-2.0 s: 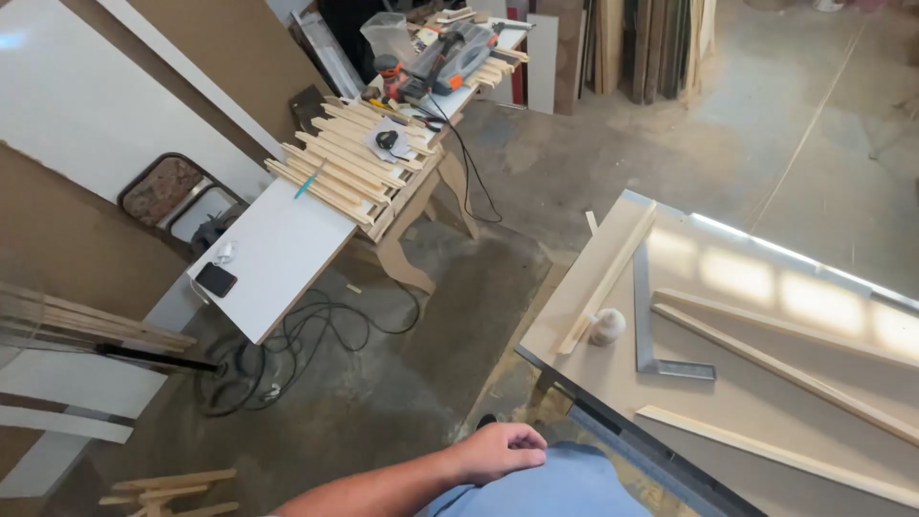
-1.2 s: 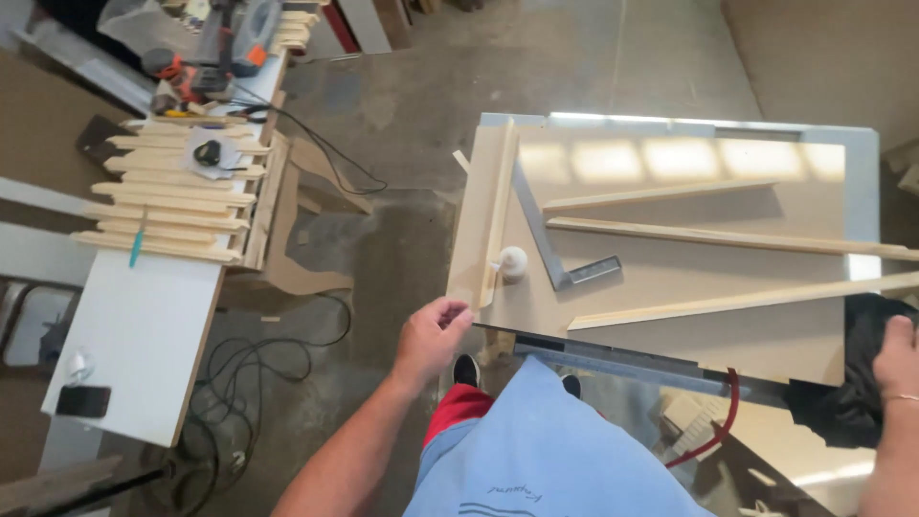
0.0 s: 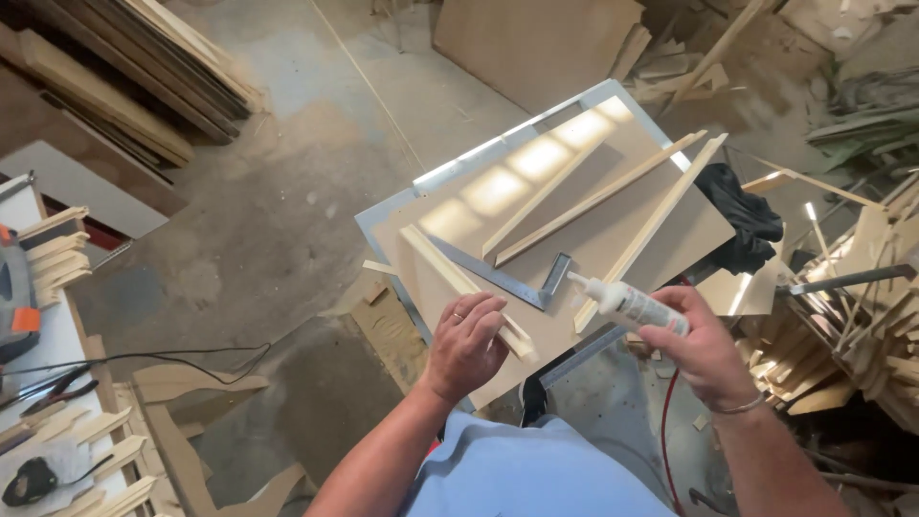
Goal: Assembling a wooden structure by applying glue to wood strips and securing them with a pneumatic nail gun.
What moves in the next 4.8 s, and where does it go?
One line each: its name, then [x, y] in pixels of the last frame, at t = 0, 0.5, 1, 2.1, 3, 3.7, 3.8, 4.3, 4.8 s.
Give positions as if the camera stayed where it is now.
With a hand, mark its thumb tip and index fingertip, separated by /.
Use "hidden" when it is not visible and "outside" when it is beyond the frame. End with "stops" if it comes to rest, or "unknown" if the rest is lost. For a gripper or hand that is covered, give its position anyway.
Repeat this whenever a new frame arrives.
white glue bottle: [636, 307] [846, 287] [691, 292] [791, 306] [654, 276] [658, 279] [660, 279] stops
short mitered wood strip: [467, 292] [484, 333] [475, 345] [474, 342] [466, 326] [468, 329] [469, 329] [475, 328] [481, 328]
left hand: [503, 327]/[506, 319] [545, 349]/[535, 328] [560, 363]/[538, 328] [571, 369]/[545, 329] [566, 350]/[536, 311] [568, 354]/[539, 314] [570, 352]/[541, 314] [575, 361]/[544, 315] [579, 368]/[553, 321]
right hand: [637, 334]/[651, 297] [911, 322]/[826, 264] [694, 301]/[677, 270] [781, 317]/[749, 277] [654, 271]/[641, 257] [658, 270]/[643, 259] [658, 274]/[643, 261] [675, 259]/[655, 248] [667, 267]/[649, 251]

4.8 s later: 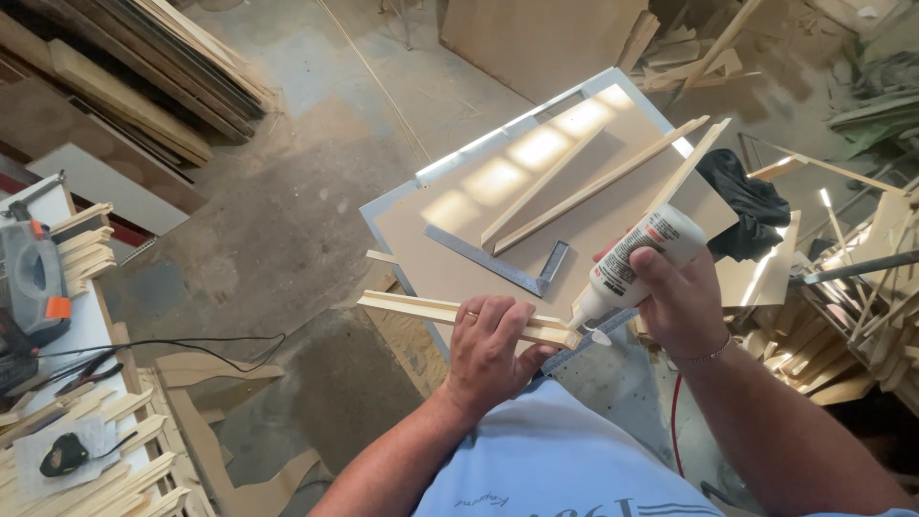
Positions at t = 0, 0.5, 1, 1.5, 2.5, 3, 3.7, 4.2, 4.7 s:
white glue bottle: [642, 263] [642, 261] [645, 261] [658, 273] [658, 284] [661, 276] [629, 313] [596, 302] [594, 312]
short mitered wood strip: [468, 316] [471, 315] [472, 314] [468, 312] [471, 313] [473, 315] [471, 291] [499, 294] [519, 273]
left hand: [556, 352]/[535, 308] [559, 353]/[537, 309] [560, 356]/[539, 309] [559, 353]/[537, 307] [564, 355]/[544, 308] [561, 357]/[542, 311] [537, 322]/[529, 270] [442, 296]/[453, 285] [471, 215]/[499, 226]
right hand: [640, 255]/[627, 240] [640, 254]/[628, 241] [643, 254]/[631, 241] [666, 261]/[648, 249] [666, 271]/[646, 259] [675, 261]/[651, 251] [664, 283]/[602, 294] [632, 274]/[568, 281] [617, 305]/[557, 311]

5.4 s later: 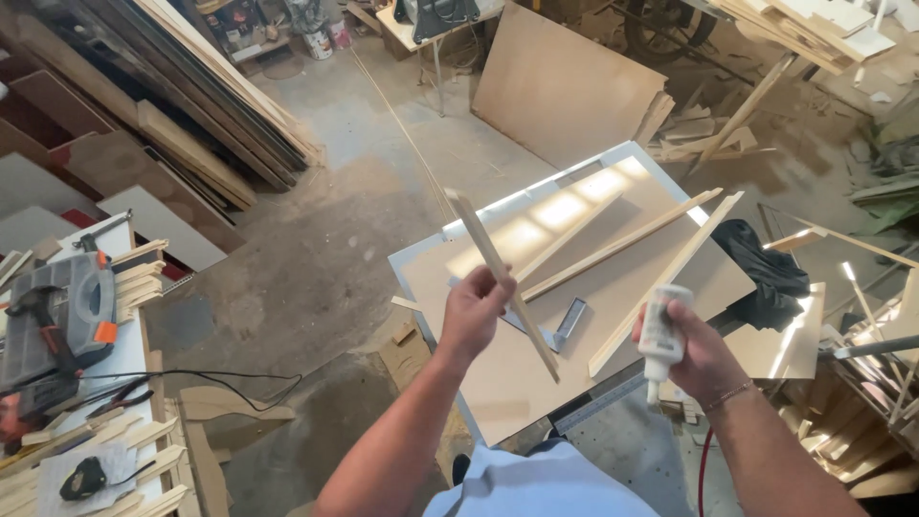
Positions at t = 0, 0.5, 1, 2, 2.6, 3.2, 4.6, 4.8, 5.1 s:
white glue bottle: [663, 333] [689, 300] [687, 307] [695, 300] [699, 301] [701, 305] [687, 285] [733, 288] [743, 339]
short mitered wood strip: [503, 280] [563, 369] [566, 374] [569, 374] [567, 370] [563, 371] [568, 371] [529, 347] [468, 348]
left hand: [515, 280]/[512, 273] [581, 384]/[565, 379] [581, 385]/[578, 358] [583, 384]/[579, 361] [583, 384]/[578, 367] [582, 380]/[566, 377] [583, 388]/[574, 381] [538, 359]/[537, 341] [441, 327]/[438, 336]
right hand: [674, 303]/[640, 315] [695, 309]/[680, 272] [696, 318]/[671, 281] [707, 309]/[682, 271] [708, 311]/[684, 274] [717, 319]/[683, 276] [715, 286]/[668, 259] [768, 288]/[724, 267] [764, 335]/[742, 323]

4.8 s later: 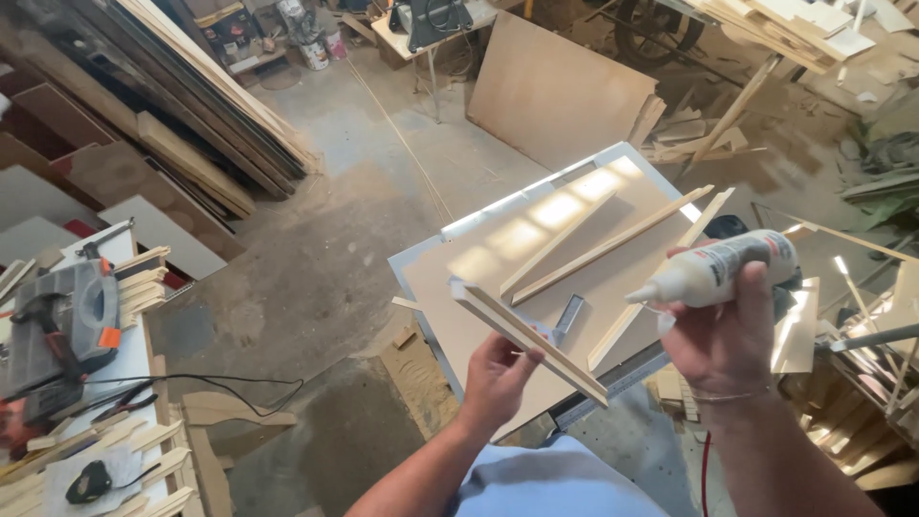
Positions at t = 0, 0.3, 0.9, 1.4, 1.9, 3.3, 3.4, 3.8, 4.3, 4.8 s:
white glue bottle: [722, 270] [735, 323] [724, 406] [742, 367] [781, 375] [751, 377] [742, 383] [754, 371] [734, 388] [731, 386]
short mitered wood strip: [528, 339] [469, 344] [476, 372] [483, 378] stops
short mitered wood strip: [557, 241] [557, 241] [557, 241] [557, 241] [557, 241] [561, 297] [535, 348] [529, 429] [511, 451] [512, 448]
left hand: [538, 348]/[536, 332] [442, 322]/[439, 332] [458, 352]/[449, 360] [467, 354]/[432, 343] [595, 327]/[582, 312] [547, 354]/[529, 350] [534, 397]/[527, 390] [547, 443]/[524, 445] [541, 462]/[520, 441] [545, 462]/[523, 442]
right hand: [755, 268]/[713, 250] [755, 318]/[734, 308] [744, 400]/[724, 390] [763, 358]/[741, 354] [798, 364]/[777, 363] [775, 367]/[740, 365] [765, 372]/[716, 372] [760, 376]/[756, 343] [731, 395]/[726, 362] [728, 388]/[723, 363]

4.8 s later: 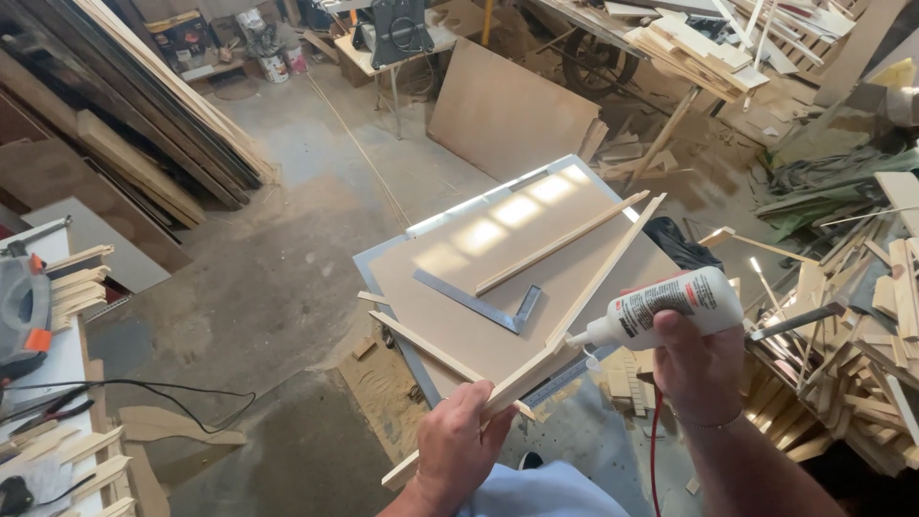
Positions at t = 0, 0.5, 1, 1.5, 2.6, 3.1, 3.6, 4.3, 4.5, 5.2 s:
white glue bottle: [665, 312] [671, 311] [672, 313] [664, 343] [667, 346] [675, 342] [671, 340] [651, 331] [660, 332] [636, 347]
short mitered wood strip: [482, 406] [484, 407] [478, 403] [476, 403] [477, 405] [480, 408] [479, 406] [365, 344] [403, 332] [422, 344]
left hand: [514, 408]/[493, 397] [514, 408]/[493, 398] [508, 404]/[489, 386] [506, 404]/[487, 389] [508, 404]/[490, 390] [509, 409]/[490, 395] [507, 406]/[491, 389] [372, 340]/[385, 342] [387, 332]/[410, 335] [407, 343]/[423, 341]
right hand: [663, 312]/[659, 296] [665, 309]/[658, 303] [682, 314]/[675, 286] [653, 371]/[676, 316] [661, 358]/[691, 318] [672, 354]/[698, 326] [669, 354]/[680, 320] [665, 334]/[655, 320] [675, 335]/[663, 319] [629, 369]/[650, 327]

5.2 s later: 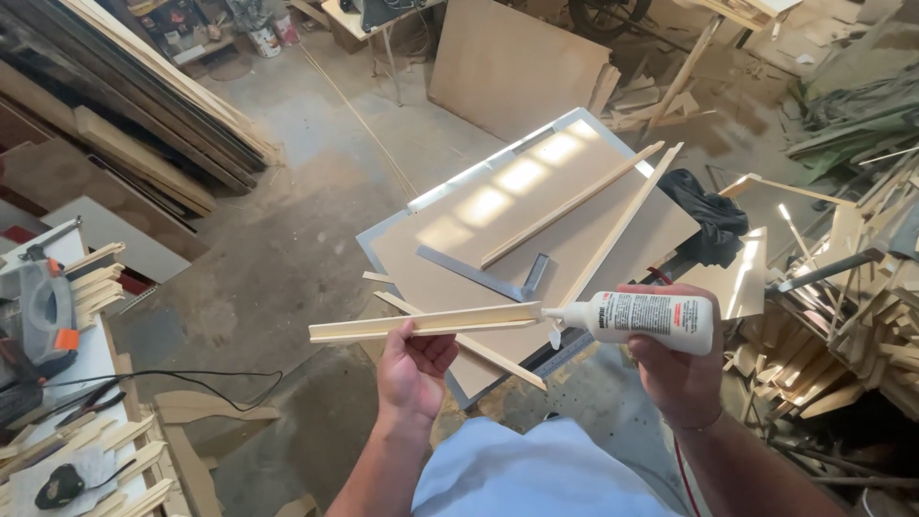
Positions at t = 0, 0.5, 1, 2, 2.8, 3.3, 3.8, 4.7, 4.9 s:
white glue bottle: [642, 319] [635, 319] [640, 318] [648, 318] [655, 292] [664, 333] stops
right hand: [635, 343]/[658, 296] [618, 336]/[649, 288] [619, 333]/[656, 288] [634, 331]/[666, 288] [680, 287]/[659, 276] [658, 348]/[678, 306] [646, 354]/[681, 317] [650, 354]/[680, 319] [655, 351]/[685, 318]

